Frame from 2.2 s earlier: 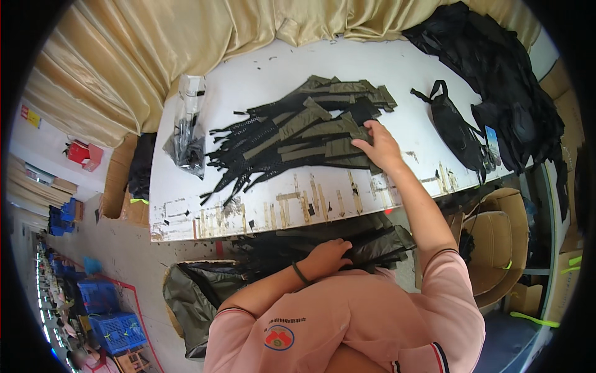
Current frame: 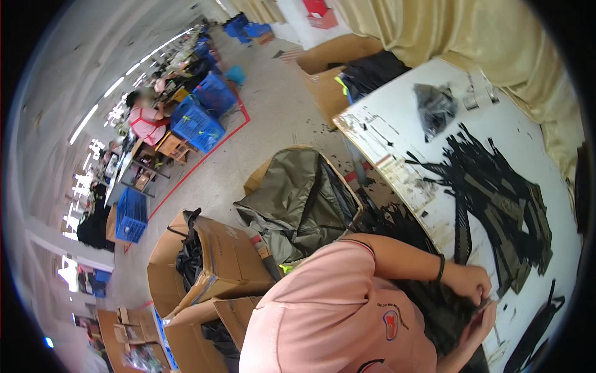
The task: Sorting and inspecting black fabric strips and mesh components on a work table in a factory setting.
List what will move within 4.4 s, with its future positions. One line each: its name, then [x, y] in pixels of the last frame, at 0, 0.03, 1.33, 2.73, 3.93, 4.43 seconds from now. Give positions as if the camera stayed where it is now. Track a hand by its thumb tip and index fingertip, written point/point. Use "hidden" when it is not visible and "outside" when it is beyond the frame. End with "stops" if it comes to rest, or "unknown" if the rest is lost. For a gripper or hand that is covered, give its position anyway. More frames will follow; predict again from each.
olive and black mesh strap: hidden hidden [511, 240] [456, 282] [462, 280] [453, 280]
left hand: [474, 307]/[480, 300] [476, 304]/[482, 298] [446, 292]/[452, 282] [480, 296]/[479, 284] [493, 281]/[497, 282] [491, 290]/[483, 282]
right hand: [489, 305]/[483, 303] [487, 306]/[484, 300] [496, 318]/[497, 322] [486, 295]/[490, 286] [483, 299]/[489, 290] [490, 294]/[491, 296]

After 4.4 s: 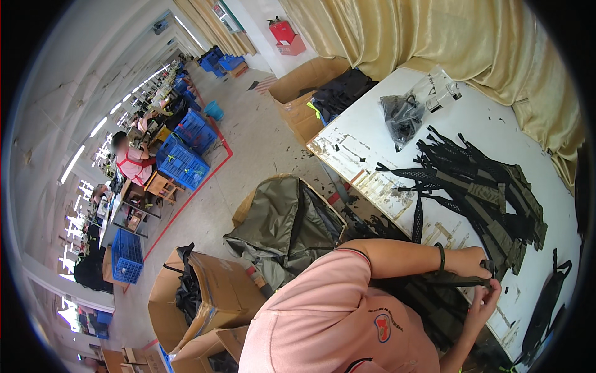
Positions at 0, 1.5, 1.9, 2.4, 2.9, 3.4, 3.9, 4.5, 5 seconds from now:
olive and black mesh strap: [445, 279] [454, 288] [427, 280] [431, 279] hidden hidden hidden hidden hidden
olive and black mesh strap: [470, 188] [470, 188] [470, 188] [471, 183] [456, 258] [433, 270] [438, 273] [437, 268] [434, 274]
left hand: [486, 282]/[478, 276] [439, 289]/[431, 282] [385, 267]/[384, 254] [465, 187]/[469, 175] [458, 260]/[466, 255] [460, 276]/[459, 270] [459, 282]/[459, 277] [469, 271]/[471, 273] [462, 279]/[456, 280]
right hand: [488, 287]/[489, 289] [468, 301]/[483, 288] [444, 328]/[455, 322] [466, 311]/[479, 304] [486, 270]/[503, 259] [468, 276]/[473, 273] [474, 277]/[470, 282] [467, 285]/[465, 281] [470, 287]/[476, 278]

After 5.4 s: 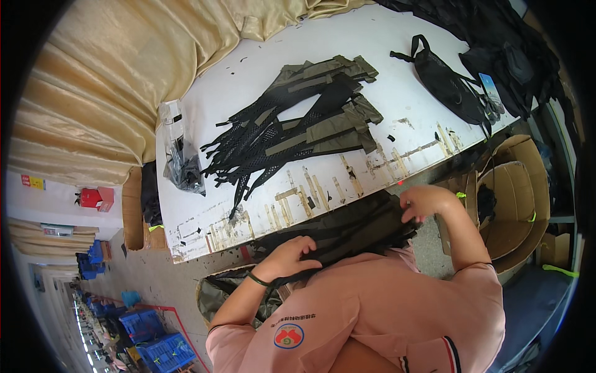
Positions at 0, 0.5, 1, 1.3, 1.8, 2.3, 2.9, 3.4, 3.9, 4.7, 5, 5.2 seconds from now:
olive and black mesh strap: [319, 131] [319, 133] [310, 196] [313, 202] [309, 207] [308, 227] [325, 229] [328, 234] hidden hidden hidden hidden
olive and black mesh strap: hidden hidden hidden hidden hidden [314, 133] [314, 133] [312, 157] [314, 202] [316, 211] stops
left hand: [318, 262]/[313, 254] [313, 267]/[300, 258] [346, 179]/[338, 173] [348, 190]/[339, 187] [337, 191]/[338, 184] [339, 193]/[340, 184] [357, 251]/[359, 220] [338, 199]/[336, 181] [353, 188]/[345, 185] [331, 184]/[338, 178] [335, 185]/[339, 185] [332, 178]/[337, 184]
right hand: [406, 214]/[411, 208] [351, 119]/[358, 114] [356, 167]/[355, 162] [352, 169]/[354, 167] [354, 184]/[349, 186] [350, 189]/[350, 184] [381, 162]/[385, 155] [362, 134]/[367, 132] [356, 168]/[360, 165] [354, 193]/[349, 192] [367, 169]/[368, 166] [359, 180]/[360, 170]

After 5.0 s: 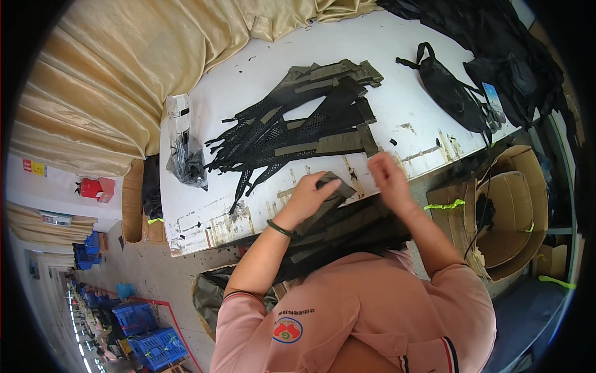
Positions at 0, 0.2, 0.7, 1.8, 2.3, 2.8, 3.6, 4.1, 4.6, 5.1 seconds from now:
olive and black mesh strap: [315, 213] [316, 212] [324, 227] [335, 227] hidden hidden hidden hidden hidden hidden
olive and black mesh strap: [319, 146] [319, 146] [319, 146] [311, 184] [315, 189] [316, 207] [337, 216] [329, 228] hidden hidden
olive and black mesh strap: [324, 110] [324, 110] [324, 110] [324, 110] [324, 110] [324, 110] [324, 110] [325, 118] [318, 139] [323, 184]
olive and black mesh strap: hidden hidden hidden [340, 118] [340, 118] [340, 118] [340, 118] [339, 123] [320, 157] [323, 152]
olive and black mesh strap: hidden hidden hidden [316, 140] [316, 140] [316, 140] [316, 140] [308, 146] [303, 177] [294, 173]
left hand: [338, 184]/[341, 184] [335, 177]/[339, 183] [359, 257]/[364, 225] [357, 183]/[348, 180] [346, 181]/[348, 174] [347, 180]/[350, 177] [313, 240]/[310, 242] [316, 207]/[305, 203] [310, 151]/[310, 143] [329, 187]/[330, 182]
right hand: [370, 171]/[371, 167] [361, 180]/[363, 170] [376, 141]/[384, 136] [359, 163]/[361, 160] [361, 177]/[355, 175] [357, 179]/[358, 176] [405, 187]/[407, 182] [324, 156]/[322, 126] [341, 195]/[333, 173] [351, 170]/[355, 155]

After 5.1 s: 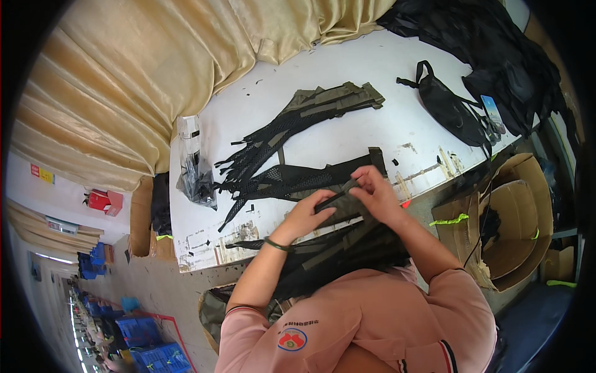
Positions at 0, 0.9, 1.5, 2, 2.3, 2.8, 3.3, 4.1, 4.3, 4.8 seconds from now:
olive and black mesh strap: [326, 205] [329, 232] [325, 233] [331, 241] [337, 242] [340, 247] hidden hidden hidden hidden
olive and black mesh strap: [328, 174] [328, 174] [328, 174] [328, 174] [326, 174] [324, 211] [325, 226] [326, 223] [323, 219] [317, 235]
left hand: [333, 208]/[334, 202] [351, 218]/[343, 218] [342, 208]/[348, 202] [350, 209]/[351, 213] [369, 252]/[367, 229] [348, 191]/[346, 190] [347, 203]/[340, 201] [344, 216]/[338, 211] [338, 210]/[337, 205] [339, 209]/[341, 202]
right hand: [354, 191]/[358, 176] [353, 199]/[358, 203] [355, 214]/[354, 211] [368, 219]/[366, 209] [372, 165]/[383, 154] [357, 185]/[366, 171] [356, 196]/[354, 190] [353, 204]/[354, 207] [353, 207]/[350, 206] [353, 205]/[354, 199]

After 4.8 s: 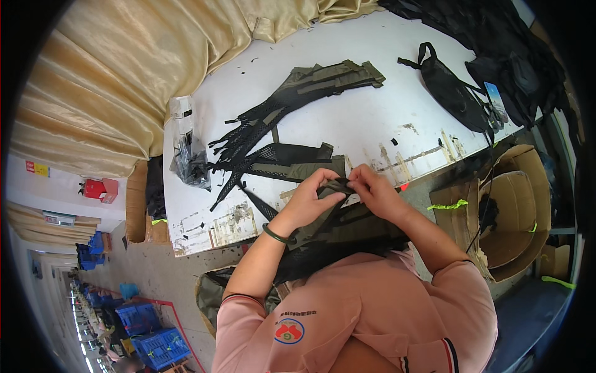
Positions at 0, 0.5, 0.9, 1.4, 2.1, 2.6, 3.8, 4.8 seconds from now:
olive and black mesh strap: [315, 216] [322, 222] [330, 224] [332, 230] hidden hidden hidden hidden
olive and black mesh strap: [292, 171] [292, 171] [294, 173] [310, 191] [313, 188] [312, 194] [319, 222] hidden
olive and black mesh strap: [286, 153] [286, 153] [286, 153] [286, 153] [286, 153] [286, 153] [285, 171] [308, 218]
left hand: [338, 190]/[340, 182] [338, 192]/[339, 192] [316, 181]/[312, 161] [339, 175]/[332, 170] [343, 193]/[336, 189] [333, 188]/[340, 181] [315, 173]/[319, 161] [352, 194]/[344, 190]
right hand: [352, 186]/[354, 179] [366, 200]/[366, 190] [377, 201]/[380, 187] [348, 169]/[348, 145] [354, 170]/[360, 178] [354, 195]/[348, 196] [353, 190]/[355, 175] [363, 168]/[365, 176]

